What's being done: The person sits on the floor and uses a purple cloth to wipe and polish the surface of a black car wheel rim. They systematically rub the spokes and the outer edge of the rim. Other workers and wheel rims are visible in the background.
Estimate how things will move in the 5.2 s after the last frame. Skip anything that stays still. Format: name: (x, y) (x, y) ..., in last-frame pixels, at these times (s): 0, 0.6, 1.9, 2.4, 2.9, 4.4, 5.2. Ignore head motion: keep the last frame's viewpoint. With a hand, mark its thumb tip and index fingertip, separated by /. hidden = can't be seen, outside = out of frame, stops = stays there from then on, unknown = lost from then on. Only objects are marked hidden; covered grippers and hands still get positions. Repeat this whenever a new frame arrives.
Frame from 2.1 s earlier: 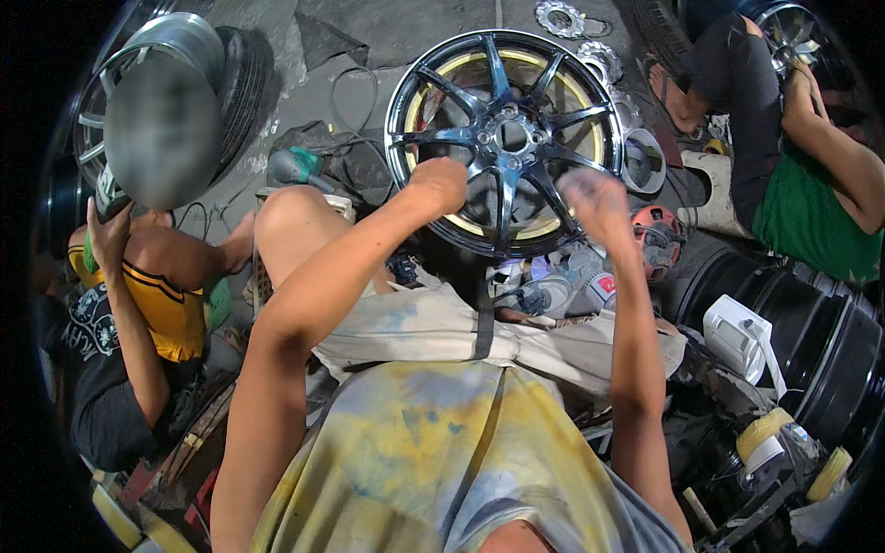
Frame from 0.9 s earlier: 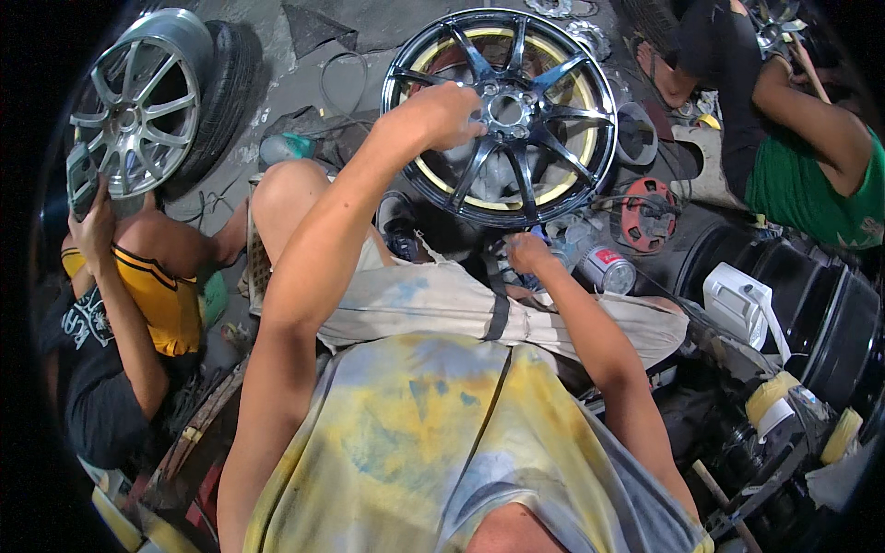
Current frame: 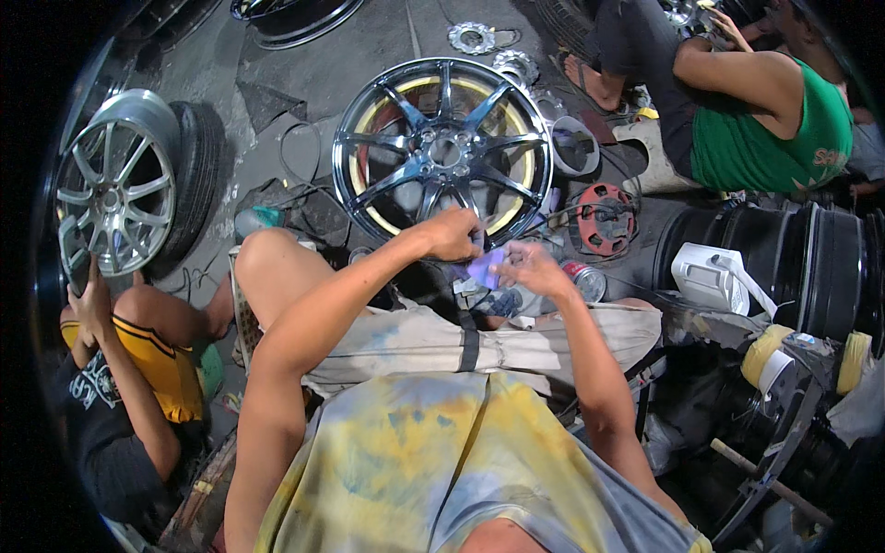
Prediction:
small purple cloth: (487, 267) (499, 270) (503, 255) (499, 256) (474, 264) (487, 261) (434, 240)
left hand: (477, 256)/(473, 246) (463, 317)/(450, 303) (458, 270)/(456, 248) (458, 266)/(453, 250) (462, 268)/(465, 267) (479, 272)/(484, 273) (355, 152)/(350, 145)
right hand: (492, 269)/(494, 263) (501, 273)/(505, 266) (500, 258)/(511, 253) (503, 256)/(515, 247) (482, 264)/(489, 257) (488, 268)/(493, 264) (449, 246)/(445, 240)

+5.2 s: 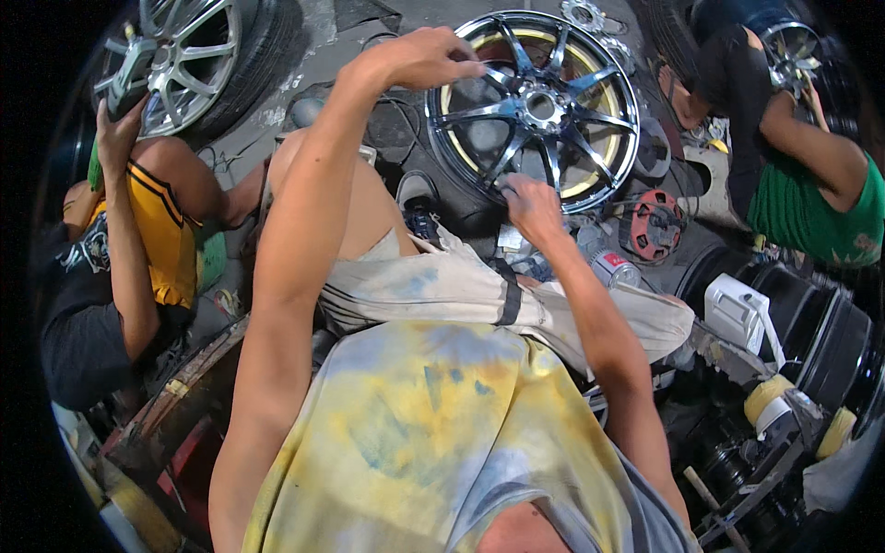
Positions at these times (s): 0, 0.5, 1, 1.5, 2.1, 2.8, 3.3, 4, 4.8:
small purple cloth: (503, 182) (522, 186) (508, 193) (527, 200) (535, 200) (573, 202) (599, 185) (588, 204) (544, 192)
right hand: (518, 193)/(514, 186) (528, 196)/(522, 182) (521, 204)/(512, 194) (532, 210)/(523, 201) (550, 212)/(541, 204) (593, 202)/(591, 202) (599, 195)/(599, 195) (592, 214)/(589, 213) (547, 201)/(543, 191)

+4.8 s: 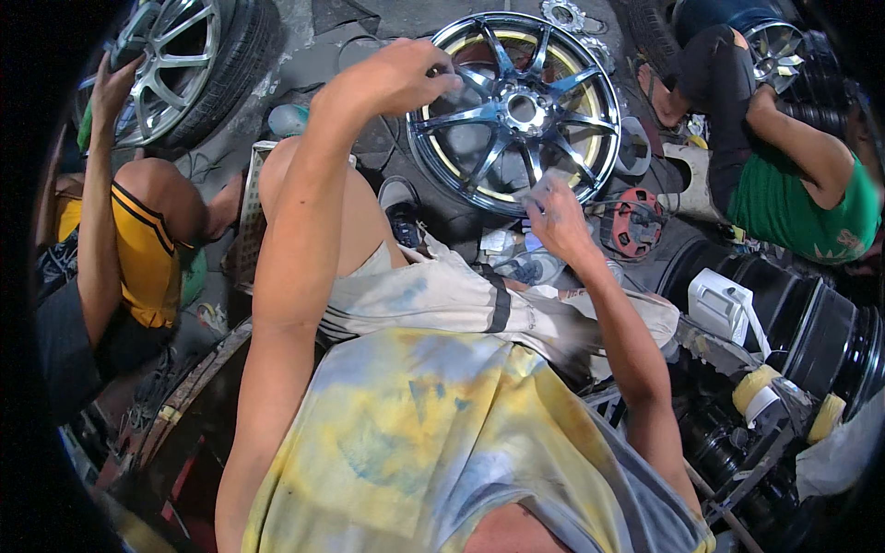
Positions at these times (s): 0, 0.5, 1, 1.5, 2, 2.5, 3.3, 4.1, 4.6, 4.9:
small purple cloth: (528, 198) (438, 149) (437, 170) (451, 190) (446, 135) (457, 161) (444, 169) (610, 156) (609, 143) (608, 138)
left hand: (454, 77)/(445, 69) (410, 64)/(398, 56) (399, 61)/(389, 53) (394, 62)/(387, 51) (412, 64)/(404, 58) (407, 63)/(397, 56) (402, 66)/(392, 61) (433, 78)/(423, 73) (500, 77)/(491, 66) (514, 78)/(502, 69)
right hand: (531, 207)/(527, 197) (446, 161)/(445, 156) (446, 180)/(437, 166) (454, 199)/(446, 185) (451, 153)/(454, 136) (460, 171)/(456, 148) (447, 178)/(438, 159) (614, 168)/(608, 150) (608, 165)/(608, 161) (605, 156)/(607, 151)

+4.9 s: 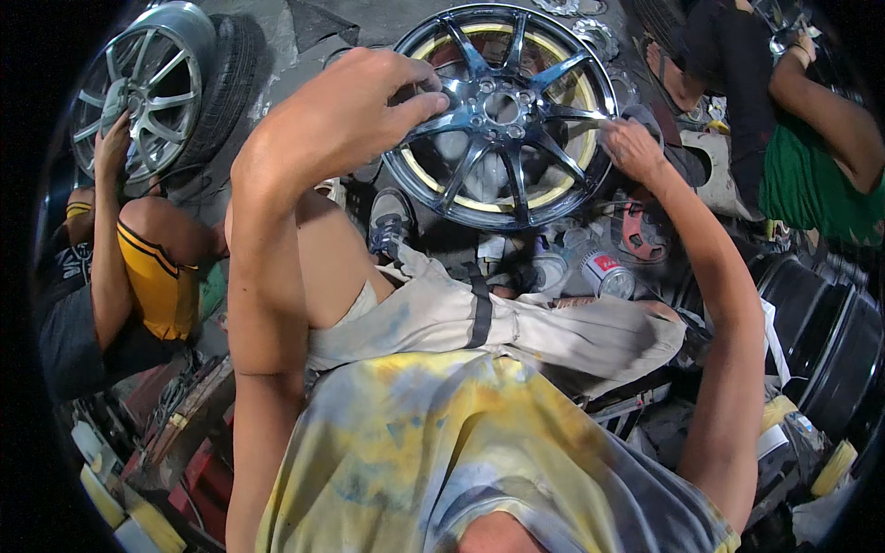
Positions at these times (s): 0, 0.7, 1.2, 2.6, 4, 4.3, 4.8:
black chrome wheel rim with yellow inner ring: (499, 115) (499, 115) (499, 115) (502, 103) (499, 96) stops
small purple cloth: (604, 129) (594, 175) (597, 164) (606, 165) (427, 156) (459, 186) (420, 166)
left hand: (426, 95)/(421, 83) (445, 98)/(434, 87) (468, 99)/(452, 86) (391, 115)/(390, 125) (387, 51)/(389, 69) stops
right hand: (602, 149)/(604, 143) (600, 187)/(597, 172) (598, 175)/(598, 160) (609, 157)/(599, 166) (432, 169)/(439, 171) (453, 192)/(454, 179) (434, 183)/(422, 165)

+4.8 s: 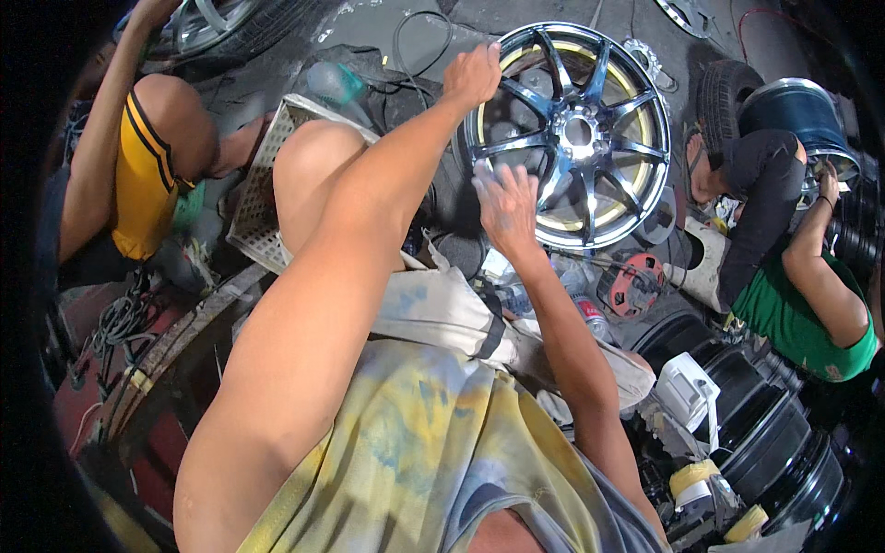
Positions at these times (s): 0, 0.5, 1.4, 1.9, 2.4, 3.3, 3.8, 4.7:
small purple cloth: (483, 173) (512, 213) (494, 188) (491, 191) (490, 218) (466, 134) (607, 261) (564, 232)
left hand: (497, 45)/(486, 57) (495, 46)/(484, 58) (496, 43)/(486, 56) (494, 44)/(482, 58) (494, 44)/(482, 56) (493, 42)/(480, 54) (490, 42)/(471, 53) (473, 61)/(447, 77)
right hand: (489, 194)/(485, 172) (510, 210)/(509, 205) (493, 193)/(494, 183) (492, 204)/(496, 189) (491, 233)/(487, 202) (463, 171)/(463, 161) (596, 267)/(605, 254) (559, 246)/(565, 231)

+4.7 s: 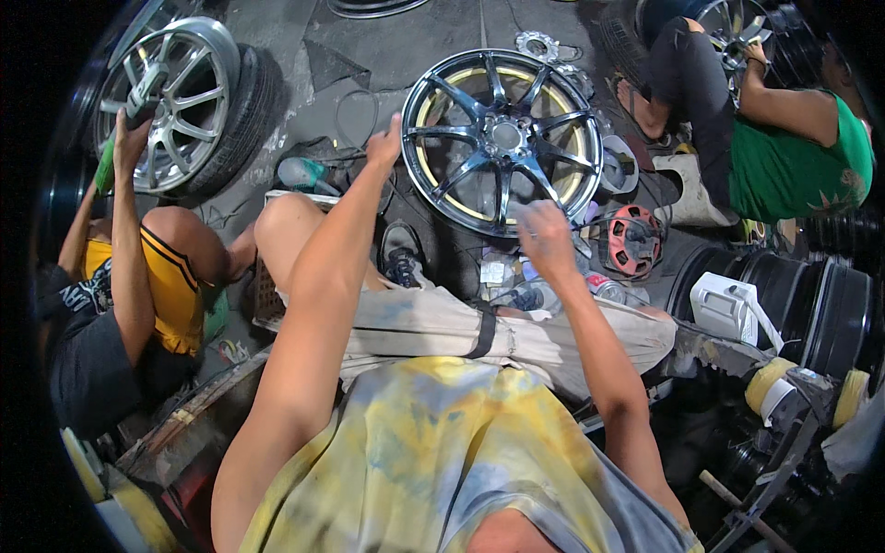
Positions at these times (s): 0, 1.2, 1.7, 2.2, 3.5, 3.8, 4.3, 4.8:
small purple cloth: (523, 212) (463, 201) (488, 159) (456, 194) (511, 208) (512, 173) (571, 173) (595, 173)
left hand: (401, 115)/(391, 138) (404, 111)/(404, 131) (403, 111)/(403, 129) (404, 103)/(404, 128) (403, 103)/(401, 128) (405, 104)/(404, 128) (407, 103)/(403, 123) (420, 97)/(401, 115)
right hand: (525, 225)/(523, 210) (472, 202)/(466, 194) (486, 178)/(476, 159) (479, 197)/(464, 179) (517, 220)/(503, 197) (522, 200)/(507, 177) (575, 186)/(569, 166) (583, 183)/(579, 164)

